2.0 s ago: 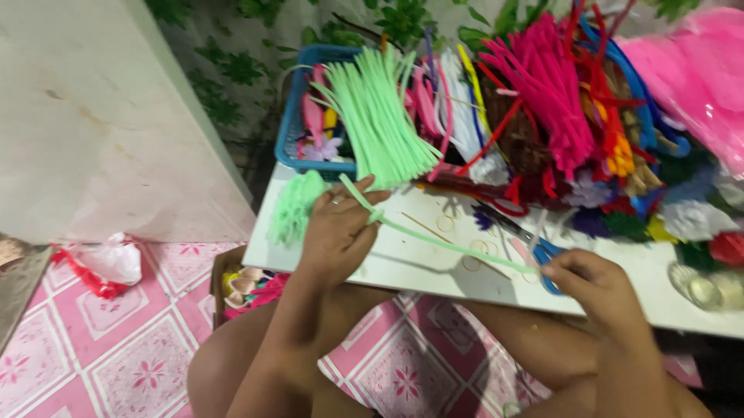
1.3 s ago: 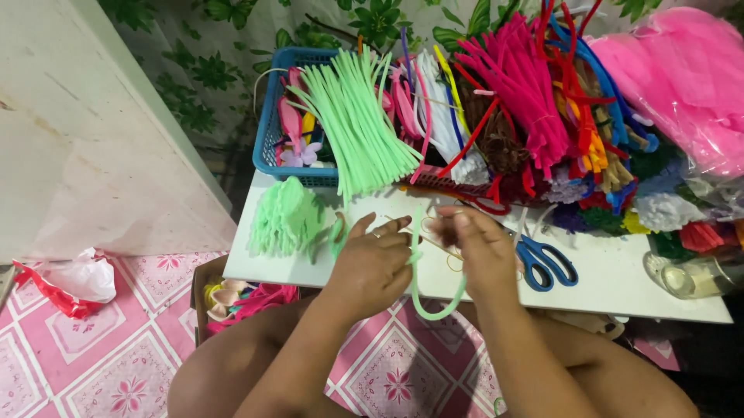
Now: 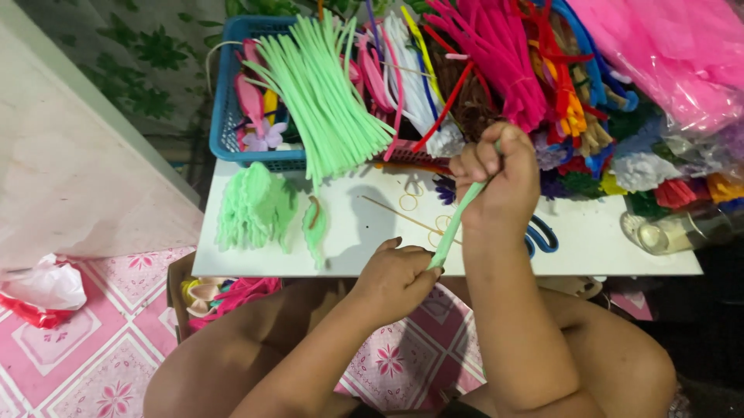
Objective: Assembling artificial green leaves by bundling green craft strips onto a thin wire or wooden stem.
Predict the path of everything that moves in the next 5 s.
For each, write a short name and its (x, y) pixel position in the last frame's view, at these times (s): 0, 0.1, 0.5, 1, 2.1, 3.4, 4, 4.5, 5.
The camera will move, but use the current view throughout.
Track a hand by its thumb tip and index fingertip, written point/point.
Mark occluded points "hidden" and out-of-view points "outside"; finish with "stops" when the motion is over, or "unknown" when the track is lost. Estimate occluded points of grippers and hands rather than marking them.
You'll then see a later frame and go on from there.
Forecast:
light green pipe cleaner bundle (leaf): (448, 242) (447, 259) (437, 278) (431, 288) (423, 294) (440, 284) (431, 270) (373, 219) (353, 204)
left hand: (434, 274)/(425, 284) (435, 291)/(421, 301) (432, 288)/(408, 302) (425, 298)/(416, 313) (424, 284)/(416, 292) (435, 285)/(428, 292) (428, 270)/(424, 275) (367, 226)/(367, 227) (349, 213)/(349, 206)
right hand: (507, 135)/(495, 143) (584, 98)/(562, 118) (449, 274)/(449, 268) (448, 275)/(457, 279) (441, 273)/(443, 277) (453, 283)/(442, 282) (443, 257)/(457, 259) (465, 221)/(461, 219) (536, 230)/(529, 208)

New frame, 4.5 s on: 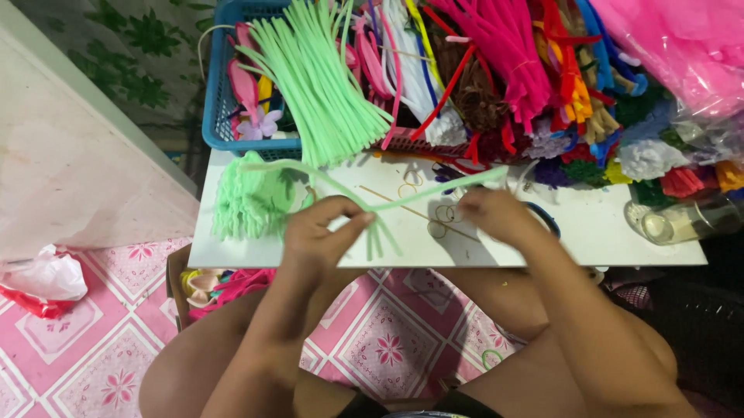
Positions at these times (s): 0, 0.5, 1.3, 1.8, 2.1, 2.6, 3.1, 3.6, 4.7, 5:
light green pipe cleaner bundle (leaf): (372, 214) (352, 198) (404, 226) (405, 231) (407, 225) (409, 238) (412, 238) (404, 225) (389, 217) (403, 239)
thin wooden skewer: (417, 214) (411, 216) (401, 219) (405, 221) (404, 211) (411, 226) (415, 231) (407, 213) (385, 202) (407, 230)
left hand: (367, 221)/(367, 221) (347, 207)/(348, 199) (399, 226)/(394, 223) (400, 224)/(397, 226) (397, 213)/(394, 216) (404, 231)/(402, 228) (402, 229)/(394, 225) (396, 210)/(392, 210) (380, 204)/(376, 204) (390, 222)/(383, 221)
right hand: (467, 214)/(463, 212) (540, 224)/(534, 201) (461, 222)/(446, 222) (424, 219)/(420, 213) (424, 233)/(418, 224) (434, 219)/(441, 214) (431, 221)/(432, 211) (424, 224)/(416, 217) (427, 234)/(421, 226) (430, 217)/(429, 213)

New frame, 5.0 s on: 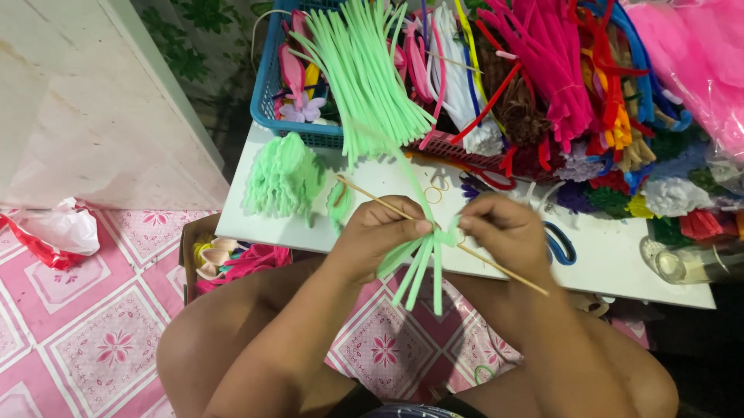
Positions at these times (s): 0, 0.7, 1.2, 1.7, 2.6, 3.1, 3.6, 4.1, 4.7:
light green pipe cleaner bundle (leaf): (435, 244) (431, 237) (429, 235) (431, 226) (436, 228) (428, 238) (447, 233) (457, 246) (459, 251)
thin wooden skewer: (442, 236) (439, 226) (441, 227) (436, 213) (438, 214) (426, 218) (454, 211) (455, 229) hidden
left hand: (427, 225)/(420, 223) (426, 221)/(421, 219) (421, 216)/(413, 215) (423, 207)/(417, 209) (430, 218)/(428, 216) (410, 215)/(416, 209) (430, 226)/(433, 227) (436, 241)/(442, 236) (437, 240)/(443, 243)
right hand: (462, 227)/(461, 224) (475, 223)/(477, 222) (453, 225)/(453, 222) (451, 226)/(450, 225) (450, 225)/(439, 205) (441, 225)/(435, 219) (463, 215)/(453, 217) (466, 231)/(471, 228) (470, 236)/(474, 233)

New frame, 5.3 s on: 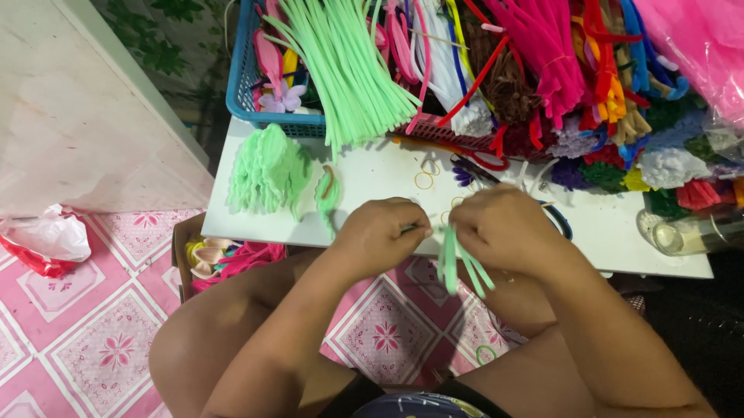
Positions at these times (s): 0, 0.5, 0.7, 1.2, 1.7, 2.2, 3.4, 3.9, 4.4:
light green pipe cleaner bundle (leaf): (452, 247) (453, 261) (458, 224) (456, 231) (453, 239) (458, 247) (468, 243) (445, 182) (481, 189)
thin wooden skewer: hidden (447, 247) (462, 204) hidden hidden hidden (439, 217) (419, 180) (434, 185)
left hand: (423, 227)/(423, 233) (418, 230)/(421, 235) (430, 232)/(436, 232) (429, 233)/(434, 235) (425, 229)/(426, 232) (420, 230)/(420, 236) (425, 223)/(426, 227) (409, 191)/(407, 190) (438, 190)/(439, 181)
right hand: (459, 227)/(465, 229) (459, 239)/(463, 242) (475, 206)/(469, 204) (473, 216)/(462, 207) (466, 224)/(463, 219) (466, 230)/(470, 232) (470, 226)/(464, 234) (482, 214)/(460, 202) (453, 206)/(450, 193)

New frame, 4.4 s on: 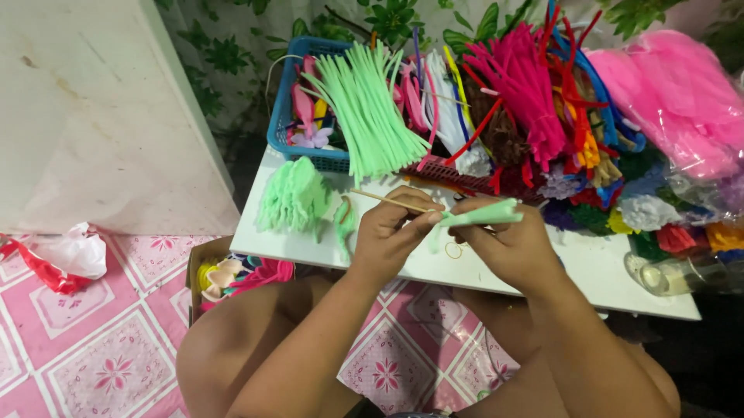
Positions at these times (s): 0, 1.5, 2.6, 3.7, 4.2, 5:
light green pipe cleaner bundle (leaf): (474, 216) (427, 225) (417, 215) (474, 214) (431, 247) (436, 237)
left hand: (440, 215)/(441, 209) (422, 219)/(421, 211) (392, 212)/(394, 203) (393, 231)/(395, 214) (426, 255)/(417, 258) (425, 241)/(418, 249)
right hand: (451, 229)/(449, 219) (427, 234)/(424, 228) (477, 231)/(469, 211) (492, 208)/(492, 203) (439, 233)/(441, 231) (424, 264)/(414, 255)

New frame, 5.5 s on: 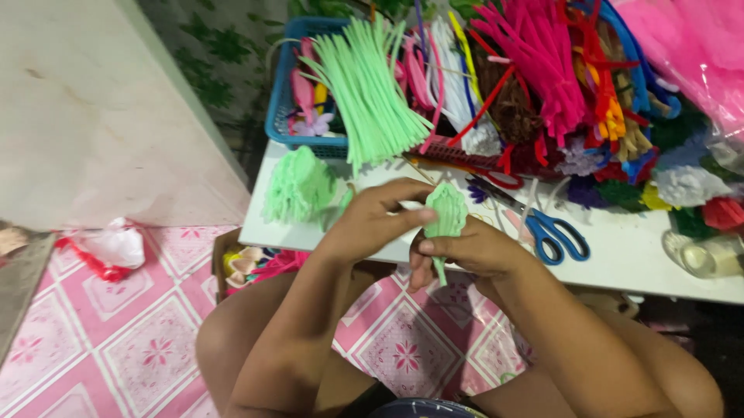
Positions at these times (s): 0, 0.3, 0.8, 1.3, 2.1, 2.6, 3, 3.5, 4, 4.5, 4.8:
light green pipe cleaner bundle (leaf): (445, 214) (460, 209) (461, 206) (440, 229) (416, 255) (415, 255) (414, 261) (414, 254) (415, 253) (414, 244) (434, 236)
left hand: (427, 216)/(436, 196) (471, 232)/(490, 203) (478, 230)/(479, 181) (425, 228)/(429, 233) (435, 249)/(443, 259) (432, 254)/(441, 267) (432, 259)/(441, 273) (432, 243)/(416, 252) (431, 241)/(430, 243) (425, 231)/(433, 240) (434, 241)/(417, 256)
right hand: (422, 256)/(417, 258) (433, 252)/(434, 248) (455, 232)/(461, 253) (458, 229)/(466, 232) (453, 234)/(430, 215) (456, 245)/(431, 222) (456, 250)/(435, 231) (446, 231)/(442, 231) (443, 226)/(441, 226) (463, 221)/(458, 212) (421, 205)/(422, 203)

